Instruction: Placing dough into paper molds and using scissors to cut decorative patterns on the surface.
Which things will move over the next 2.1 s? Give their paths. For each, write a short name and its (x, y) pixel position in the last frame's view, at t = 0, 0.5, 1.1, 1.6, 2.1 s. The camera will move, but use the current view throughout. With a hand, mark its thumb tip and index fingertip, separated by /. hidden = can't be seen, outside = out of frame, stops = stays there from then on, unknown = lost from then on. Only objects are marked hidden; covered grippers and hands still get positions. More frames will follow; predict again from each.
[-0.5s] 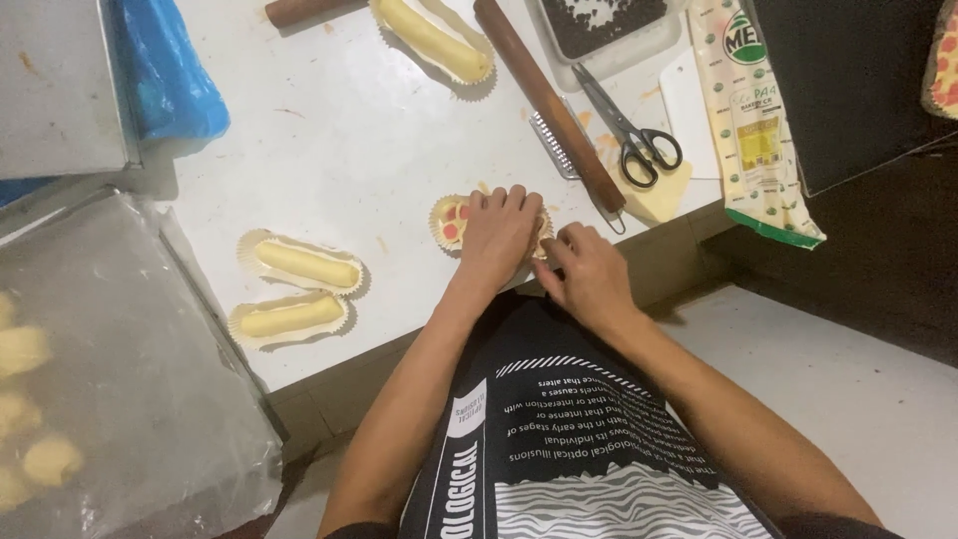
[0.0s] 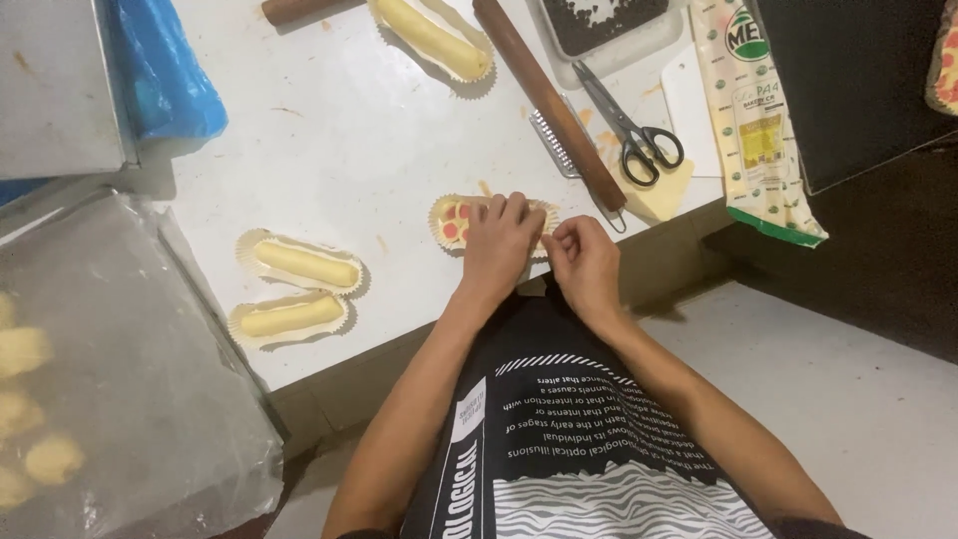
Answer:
left hand: (540, 227)/(535, 228) (527, 234)/(527, 226) (540, 237)/(530, 230) (520, 263)/(535, 238) (524, 273)/(523, 235)

